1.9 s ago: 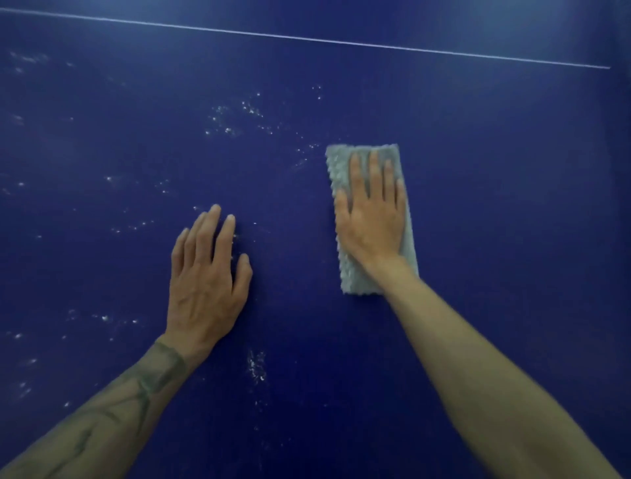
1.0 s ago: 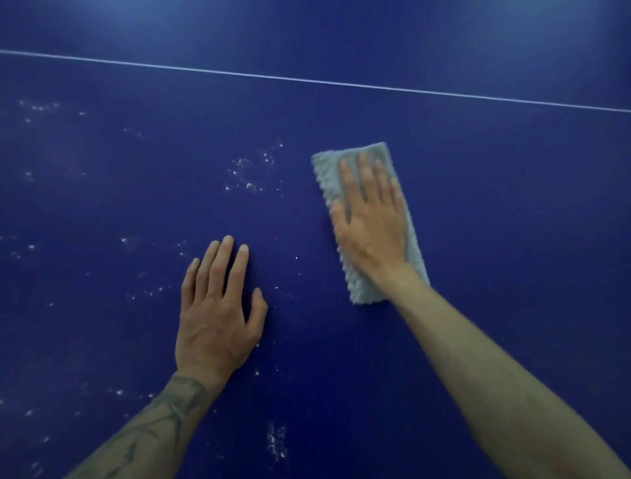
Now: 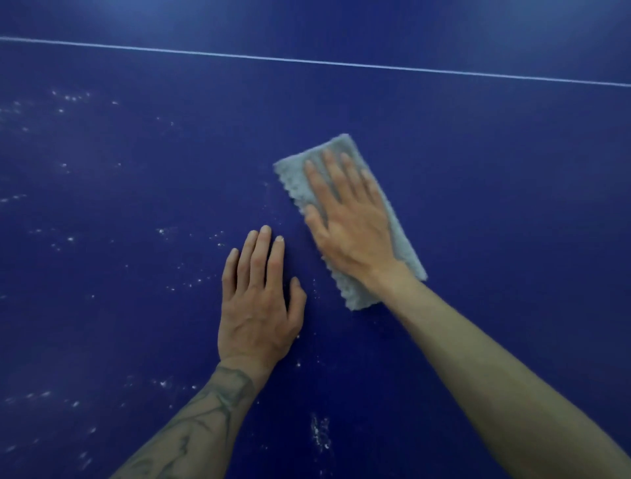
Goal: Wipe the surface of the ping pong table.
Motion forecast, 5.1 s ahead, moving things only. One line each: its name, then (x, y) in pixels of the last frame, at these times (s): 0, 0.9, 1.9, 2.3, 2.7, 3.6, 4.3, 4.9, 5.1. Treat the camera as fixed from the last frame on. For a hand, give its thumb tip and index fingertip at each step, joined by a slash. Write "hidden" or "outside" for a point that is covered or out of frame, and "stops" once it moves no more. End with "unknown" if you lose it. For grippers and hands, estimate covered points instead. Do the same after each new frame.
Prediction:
light gray folded cloth: (350, 222) (311, 312) (311, 369) (342, 321) (375, 375) (442, 469) (366, 471) outside outside
left hand: (287, 277)/(269, 238) (232, 370)/(222, 328) (232, 372)/(220, 328) (232, 371)/(221, 329) (234, 373)/(223, 329) outside/(234, 435) outside/(233, 438) outside/(233, 442) outside/(225, 460)
right hand: (311, 204)/(315, 157) (272, 291)/(280, 241) (275, 346)/(285, 297) (306, 293)/(331, 248) (344, 339)/(374, 296) (407, 431)/(434, 384) (330, 443)/(357, 393) outside/(309, 457) outside/(372, 461)

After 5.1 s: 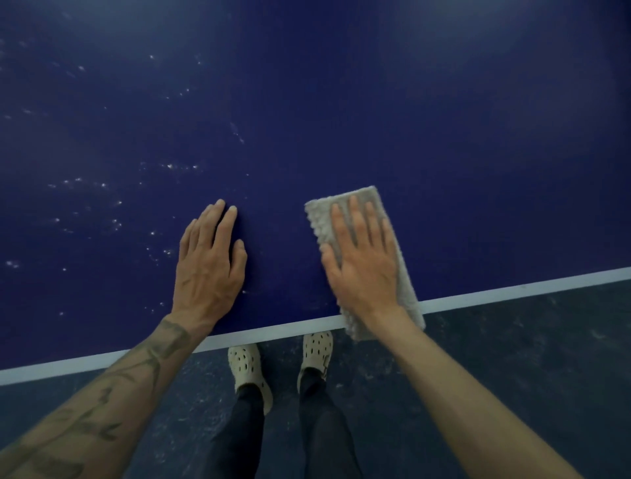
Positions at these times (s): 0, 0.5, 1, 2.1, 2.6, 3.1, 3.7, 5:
light gray folded cloth: (365, 264) (309, 272) (247, 284) (260, 195) (263, 144) (248, 100) (240, 42) (170, 26)
left hand: (234, 240)/(225, 208) (139, 236)/(121, 199) (120, 236)/(105, 200) (113, 208)/(104, 179) (124, 121)/(104, 89) (124, 112)/(104, 82) (126, 115)/(106, 83) (103, 112)/(88, 85)
right hand: (329, 244)/(343, 203) (273, 248)/(291, 207) (220, 255)/(242, 215) (232, 166)/(254, 130) (231, 120)/(242, 81) (216, 79)/(227, 42) (207, 15)/outside (126, 9)/outside

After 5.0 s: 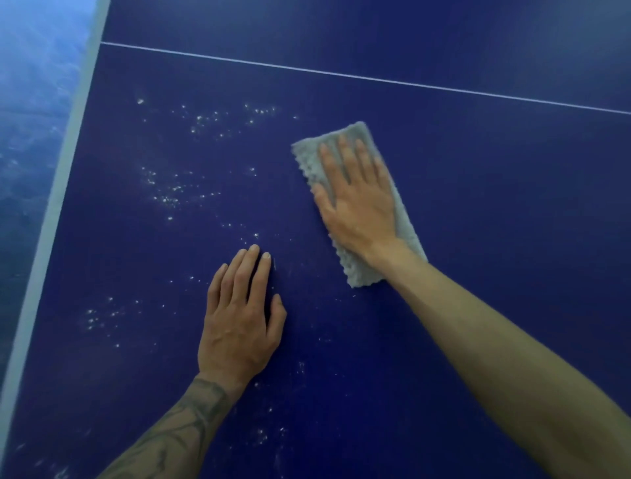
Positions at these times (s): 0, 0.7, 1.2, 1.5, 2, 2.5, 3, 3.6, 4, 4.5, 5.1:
light gray folded cloth: (359, 204) (351, 160) (370, 221) (364, 300) (340, 334) (350, 370) (346, 402) (370, 412) (335, 465) outside outside
left hand: (270, 293)/(258, 255) (271, 293)/(259, 255) (272, 293)/(259, 254) (266, 293)/(258, 255) (223, 355)/(215, 314) (221, 356)/(214, 314) (220, 357)/(214, 314) (211, 384)/(210, 348) (193, 471)/(184, 422) stops
right hand: (319, 183)/(330, 141) (317, 134)/(336, 94) (337, 192)/(357, 152) (324, 277)/(334, 231) (302, 311)/(314, 264) (313, 341)/(326, 294) (311, 371)/(323, 322) (339, 374)/(358, 330) (293, 435)/(305, 384) (305, 457)/(319, 406) (336, 455)/(356, 405)

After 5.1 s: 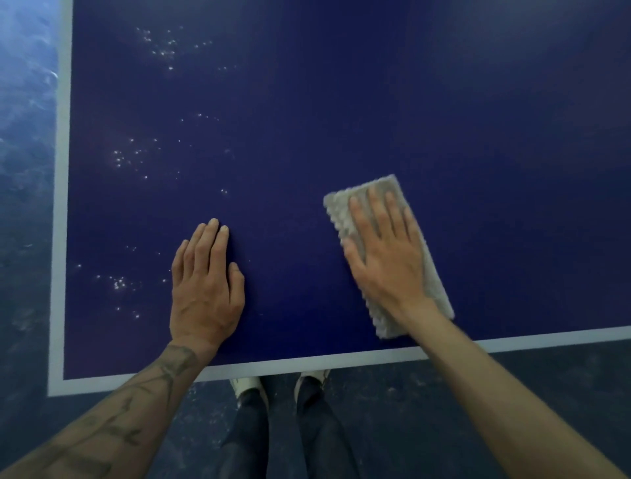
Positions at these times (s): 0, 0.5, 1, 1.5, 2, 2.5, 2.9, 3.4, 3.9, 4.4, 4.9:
light gray folded cloth: (388, 257) (345, 304) (279, 313) (244, 287) (251, 238) (265, 178) (244, 151) (241, 111) (236, 72) (231, 35) (217, 27)
left hand: (229, 263)/(218, 228) (225, 261)/(217, 230) (156, 242)/(148, 209) (129, 229)/(126, 194) (134, 230)/(129, 195) (135, 183)/(127, 153) (147, 119)/(129, 86) (146, 119)/(130, 86) (147, 123)/(133, 90) stops
right hand: (350, 237)/(361, 193) (311, 281)/(323, 238) (250, 285)/(267, 244) (218, 253)/(236, 213) (222, 210)/(241, 171) (235, 150)/(253, 111) (209, 130)/(219, 89) (206, 93)/(215, 53) (199, 50)/(212, 11) (192, 10)/outside (175, 10)/outside

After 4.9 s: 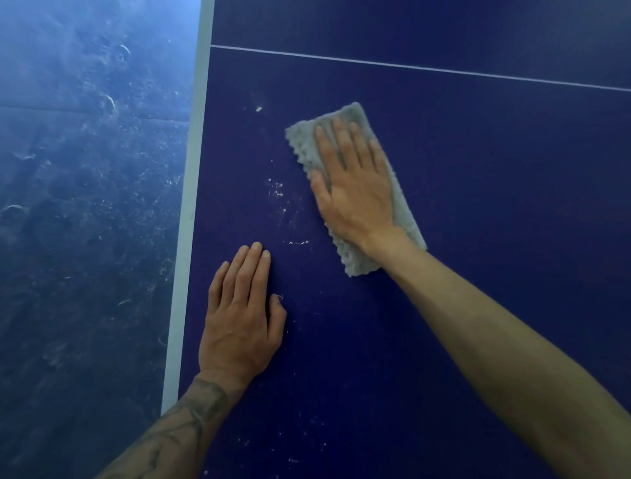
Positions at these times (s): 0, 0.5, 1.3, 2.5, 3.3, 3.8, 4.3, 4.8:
light gray folded cloth: (356, 189) (349, 180) (314, 198) (353, 308) (304, 387) (310, 441) outside outside
left hand: (268, 294)/(257, 253) (268, 293)/(258, 252) (269, 293)/(258, 252) (234, 352)/(223, 311) (232, 353)/(222, 313) (227, 370)/(217, 331) (203, 467)/(197, 422) (199, 475)/(196, 424)
right hand: (316, 169)/(324, 124) (310, 158)/(321, 112) (273, 176)/(287, 129) (319, 279)/(335, 234) (270, 362)/(285, 314) (269, 418)/(281, 368) outside/(270, 432) outside/(260, 444)

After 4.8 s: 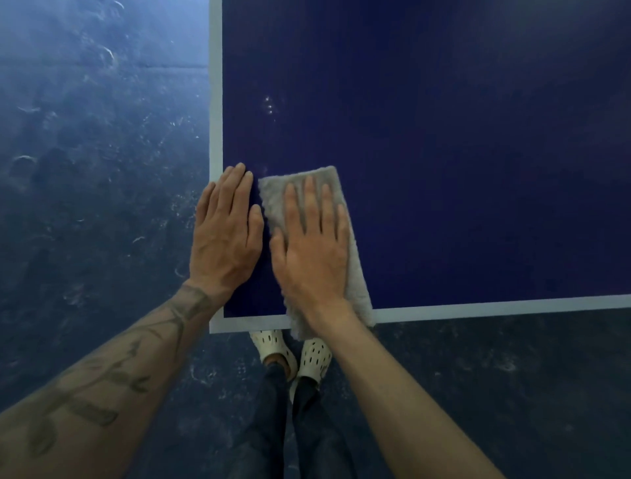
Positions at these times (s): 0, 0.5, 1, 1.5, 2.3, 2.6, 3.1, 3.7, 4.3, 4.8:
light gray folded cloth: (317, 253) (289, 246) (285, 195) (314, 81) outside outside outside (275, 56) (289, 31) (285, 101)
left hand: (251, 205)/(243, 172) (236, 200)/(231, 168) (217, 135)/(212, 110) (235, 91)/(217, 61) (235, 96)/(221, 67) (235, 96)/(220, 66) (234, 95)/(220, 66) (222, 146)/(203, 117) (225, 164)/(203, 138) (224, 165)/(204, 141)
right hand: (283, 228)/(301, 185) (253, 219)/(274, 177) (252, 170)/(267, 128) (282, 55)/(294, 17) outside outside outside (230, 39)/outside (248, 2)/outside (244, 93)/(238, 49)

